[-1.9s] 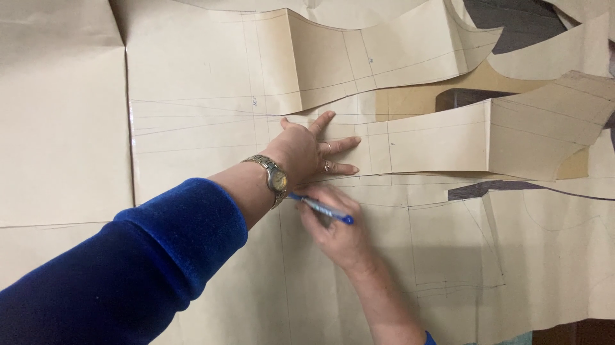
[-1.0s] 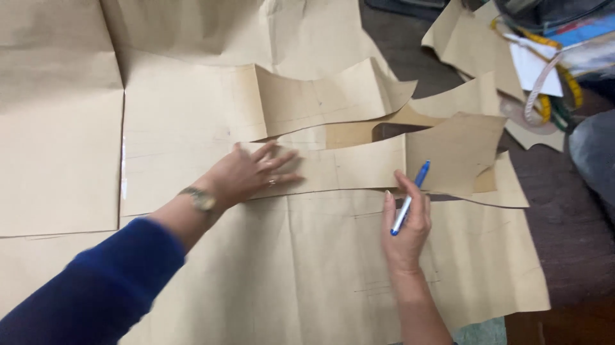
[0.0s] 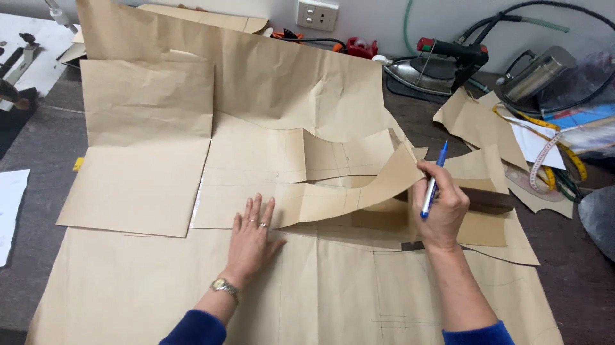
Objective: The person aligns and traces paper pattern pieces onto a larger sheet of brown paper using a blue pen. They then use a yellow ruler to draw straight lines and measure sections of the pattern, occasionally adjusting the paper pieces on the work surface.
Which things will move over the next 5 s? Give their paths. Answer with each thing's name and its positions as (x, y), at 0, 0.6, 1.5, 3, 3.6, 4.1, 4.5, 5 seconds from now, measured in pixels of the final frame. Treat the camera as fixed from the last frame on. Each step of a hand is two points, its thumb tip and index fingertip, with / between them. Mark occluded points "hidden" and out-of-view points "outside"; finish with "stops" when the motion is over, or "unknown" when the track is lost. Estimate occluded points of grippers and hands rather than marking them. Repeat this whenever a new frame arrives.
blue pen: (433, 181) (438, 183) (308, 238) (363, 192) (324, 241) (332, 244) stops
folded brown paper pattern with two curved flaps: (259, 182) (249, 181) (232, 178) (197, 80) (166, 216) (171, 234) (148, 235) (138, 227)
left hand: (285, 244)/(273, 200) (192, 236)/(166, 200) (183, 228)/(207, 211) (98, 135)/(121, 140) (167, 282)/(177, 294) outside (44, 292)/(16, 248) outside
right hand: (426, 177)/(420, 167) (420, 186)/(429, 167) (297, 240)/(295, 226) (331, 188)/(363, 169) (305, 236)/(317, 225) (315, 239)/(326, 226) (313, 240)/(323, 228) (311, 246)/(321, 232)

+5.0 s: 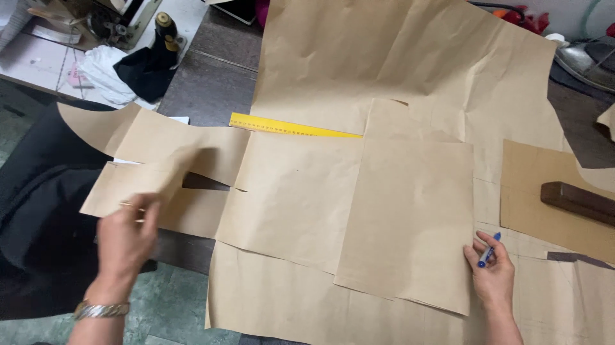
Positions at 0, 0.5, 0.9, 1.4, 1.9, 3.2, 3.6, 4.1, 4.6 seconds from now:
blue pen: (488, 251) (471, 266) (485, 297) (437, 259) (424, 258) (449, 270) (464, 257) (491, 259) (477, 253)
folded brown paper pattern with two curved flaps: (307, 203) (322, 201) (334, 202) (335, 200) (328, 200) (343, 204) stops
left hand: (156, 205)/(160, 200) (469, 258)/(471, 252) (471, 253)/(461, 251) (416, 251)/(420, 250) (318, 215)/(317, 199) (255, 191)/(255, 177) (231, 191)/(221, 182) (336, 260)/(330, 205) (348, 267)/(337, 211)
right hand: (466, 247)/(476, 235) (459, 258)/(462, 244) (493, 275)/(476, 253) (424, 249)/(426, 233) (407, 241)/(410, 251) (430, 252)/(432, 240) (444, 255)/(453, 249) (461, 254)/(476, 246) (460, 249)/(470, 242)

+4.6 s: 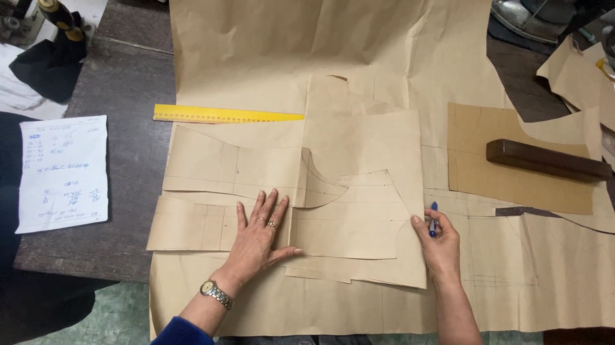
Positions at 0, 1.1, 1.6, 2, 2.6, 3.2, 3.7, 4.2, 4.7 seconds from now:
blue pen: (432, 220) (431, 237) (448, 228) (413, 210) (360, 216) (397, 210) (413, 250) (452, 264) (432, 241)
folded brown paper pattern with two curved flaps: (296, 194) (320, 192) (356, 181) (313, 155) (279, 191) (212, 98) outside hidden hidden
left hand: (304, 254)/(288, 198) (298, 233)/(272, 187) (273, 213)/(266, 158) (229, 215)/(231, 179) (233, 203)/(245, 207) (169, 150)/(178, 135) outside (294, 155)/(294, 128) (268, 233)/(267, 206)
right hand: (415, 220)/(425, 211) (415, 228)/(419, 221) (428, 217)/(436, 209) (390, 206)/(397, 191) (345, 227)/(344, 211) (385, 215)/(381, 208) (402, 249)/(396, 240) (444, 260)/(433, 249) (408, 247)/(417, 227)

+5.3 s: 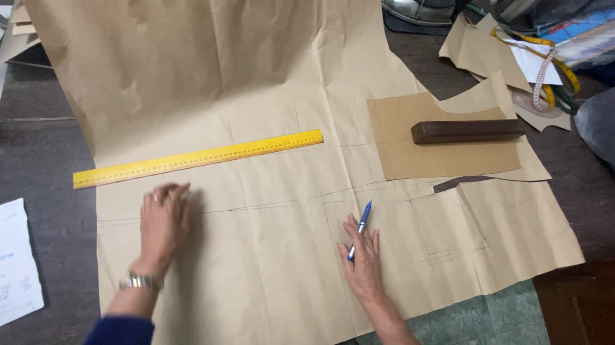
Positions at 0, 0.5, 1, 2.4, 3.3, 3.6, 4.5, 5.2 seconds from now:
blue pen: (359, 230) (384, 239) (384, 243) (329, 199) (383, 191) (381, 193) (378, 196) (376, 197)
yellow ruler: (202, 158) (199, 157) (198, 158) (248, 230) (244, 223) stops
left hand: (189, 203)/(186, 183) (184, 166)/(175, 150) (184, 167)/(176, 155) (215, 255)/(203, 222) (218, 243)/(213, 218) (218, 244)/(210, 220) (255, 232)/(268, 216) (252, 231)/(266, 215)
right hand: (341, 245)/(343, 224) (365, 249)/(366, 233) (366, 253)/(366, 236) (338, 233)/(323, 217) (361, 207)/(368, 189) (363, 206)/(368, 190) (362, 206)/(365, 192) (361, 208)/(363, 194)

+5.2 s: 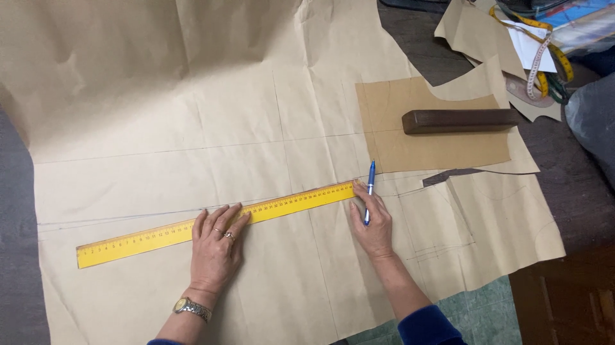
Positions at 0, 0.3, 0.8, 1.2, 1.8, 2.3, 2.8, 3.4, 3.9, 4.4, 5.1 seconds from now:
blue pen: (369, 193) (369, 193) (370, 194) (364, 195) (363, 195) (360, 195) (358, 198) (362, 196) stops
left hand: (234, 231)/(249, 213) (236, 230)/(248, 214) (232, 233)/(238, 215) (138, 270)/(134, 242) (135, 269)/(131, 245) (132, 269)/(130, 251) (114, 269)/(106, 254) (110, 269)/(95, 254) stops
right hand: (352, 204)/(355, 189) (353, 203)/(354, 189) (354, 204)/(355, 190) (351, 208)/(350, 192) (350, 207)/(347, 194) (347, 209)/(345, 197) (345, 214)/(343, 199) (347, 211)/(346, 196) stops

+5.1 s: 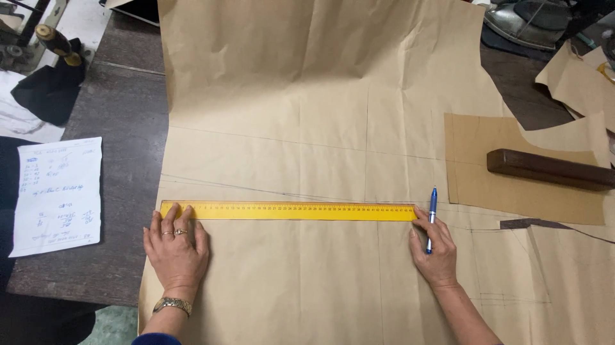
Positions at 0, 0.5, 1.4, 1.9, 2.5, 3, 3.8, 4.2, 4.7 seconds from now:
yellow ruler: (288, 211) (291, 211) (292, 211) (291, 211) (290, 210) (285, 211) (276, 211) stops

